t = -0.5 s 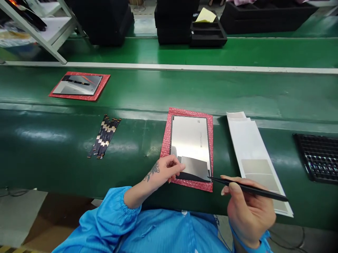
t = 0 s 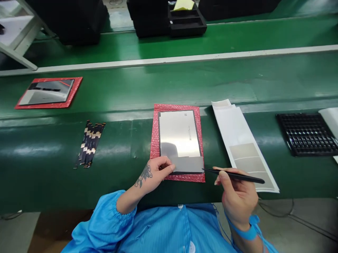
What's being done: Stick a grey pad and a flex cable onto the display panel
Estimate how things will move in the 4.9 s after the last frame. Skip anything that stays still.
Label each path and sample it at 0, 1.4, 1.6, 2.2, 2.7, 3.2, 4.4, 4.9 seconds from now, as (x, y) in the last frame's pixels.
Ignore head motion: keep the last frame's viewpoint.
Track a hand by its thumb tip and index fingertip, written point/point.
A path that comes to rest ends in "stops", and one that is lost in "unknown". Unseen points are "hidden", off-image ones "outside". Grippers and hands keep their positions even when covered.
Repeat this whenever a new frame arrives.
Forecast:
black tweezers: (235, 176) (227, 176) stops
right hand: (220, 171)/(224, 170) (216, 172)/(217, 170) stops

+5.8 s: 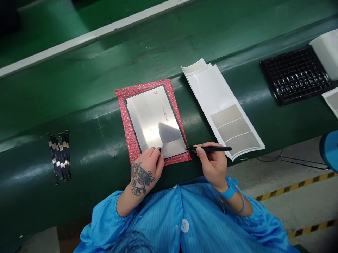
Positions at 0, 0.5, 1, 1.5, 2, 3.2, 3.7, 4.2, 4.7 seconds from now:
black tweezers: (211, 149) (210, 149) (210, 149) (210, 148) (210, 148) (214, 157) (177, 150) (178, 150) (173, 153)
grey adhesive pad: (173, 148) (173, 148) (173, 148) (172, 149) (172, 147) (159, 154) stops
left hand: (160, 153)/(158, 163) (160, 154)/(158, 162) (161, 154)/(158, 162) (159, 156)/(155, 160) (174, 162)/(178, 154) (169, 170)/(159, 143) (177, 183)/(171, 156) (179, 177)/(172, 154) (71, 163)/(72, 160)
right hand: (198, 148)/(201, 145) (198, 148)/(200, 146) (198, 147)/(200, 145) (196, 148)/(200, 146) (197, 147)/(200, 145) (224, 150)/(206, 149) (188, 139)/(179, 143) (182, 140)/(176, 145) unknown

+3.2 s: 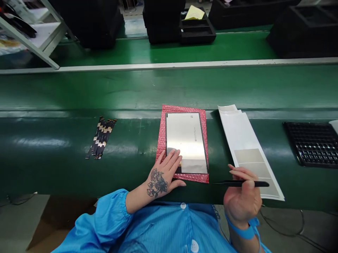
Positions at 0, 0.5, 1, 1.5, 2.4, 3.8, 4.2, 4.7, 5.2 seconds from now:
black tweezers: (240, 183) (203, 167) (203, 168) (199, 168) (191, 168) (186, 155) stops
black flex cable: hidden hidden hidden hidden (183, 147) (187, 144) stops
left hand: (187, 185)/(182, 157) (191, 200)/(190, 172) (194, 196)/(191, 171) (108, 145)/(108, 143) (170, 166)/(168, 170) (172, 171)/(179, 168) stops
right hand: (251, 180)/(233, 175) (218, 161)/(206, 162) (210, 160)/(200, 163) unknown

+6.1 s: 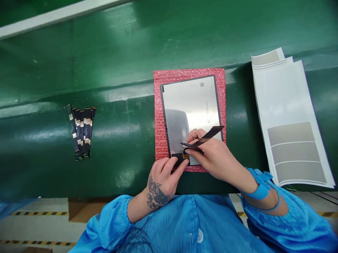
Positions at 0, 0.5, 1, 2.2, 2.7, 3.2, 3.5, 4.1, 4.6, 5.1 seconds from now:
display panel on red bubble wrap: (191, 121) (191, 121) (193, 122) (136, 51) (122, 54) stops
black tweezers: (192, 147) (192, 146) (244, 126) hidden (225, 142) (203, 143) (198, 141) (193, 142) (184, 136) (183, 135)
grey adhesive pad: (195, 161) (195, 161) (195, 161) (98, 50) (76, 54) stops
black flex cable: (202, 139) (202, 139) (188, 129) (125, 47) (116, 50) stops
left hand: (176, 168)/(186, 161) (182, 167)/(186, 157) (168, 168)/(172, 154) outside (168, 108)/(175, 97) (191, 160)/(196, 147) (183, 153)/(186, 142) (172, 144)/(175, 141) (161, 137)/(164, 134) (162, 139)/(164, 133)
right hand: (189, 148)/(186, 152) (188, 147)/(187, 151) (224, 126)/(219, 127) unknown

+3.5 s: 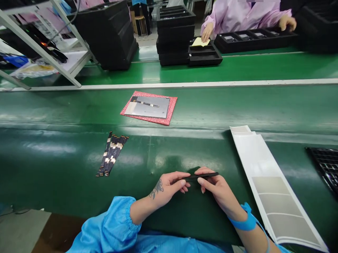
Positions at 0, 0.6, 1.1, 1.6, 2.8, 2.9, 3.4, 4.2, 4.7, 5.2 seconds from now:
black tweezers: (200, 176) (196, 175) (190, 169) (189, 169) stops
left hand: (189, 182)/(191, 176) (182, 173)/(183, 173) (175, 166)/(175, 165) (174, 168)/(175, 164) (171, 164)/(172, 166) (170, 164)/(172, 166) (171, 164)/(174, 164) stops
right hand: (198, 178)/(195, 175) (201, 176)/(199, 171) (204, 173)/(204, 169) (206, 171)/(206, 168) (203, 168)/(202, 169) (203, 168)/(201, 170) (204, 167)/(204, 169) (202, 169)/(201, 171) stops

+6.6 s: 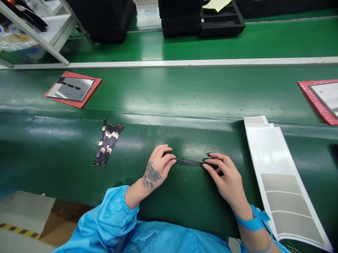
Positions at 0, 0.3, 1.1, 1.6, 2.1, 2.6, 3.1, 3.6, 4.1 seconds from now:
black tweezers: (190, 162) (191, 162) (192, 162) (198, 170) outside outside outside outside outside
grey adhesive pad: (281, 183) (281, 183) (281, 183) (281, 183) (281, 183) (281, 183) (281, 183) (281, 183) (317, 206)
left hand: (173, 159)/(175, 157) (170, 159)/(179, 156) (171, 161)/(181, 157) (179, 166)/(180, 170) (239, 238)/(227, 233) (288, 219)/(296, 195) (289, 222)/(295, 196) (281, 175)/(277, 170) (268, 160)/(282, 164)
right hand: (206, 164)/(204, 163) (207, 163)/(205, 162) (204, 164)/(204, 164) (204, 173)/(202, 171) outside/(249, 249) outside outside/(327, 194) outside/(327, 190) outside

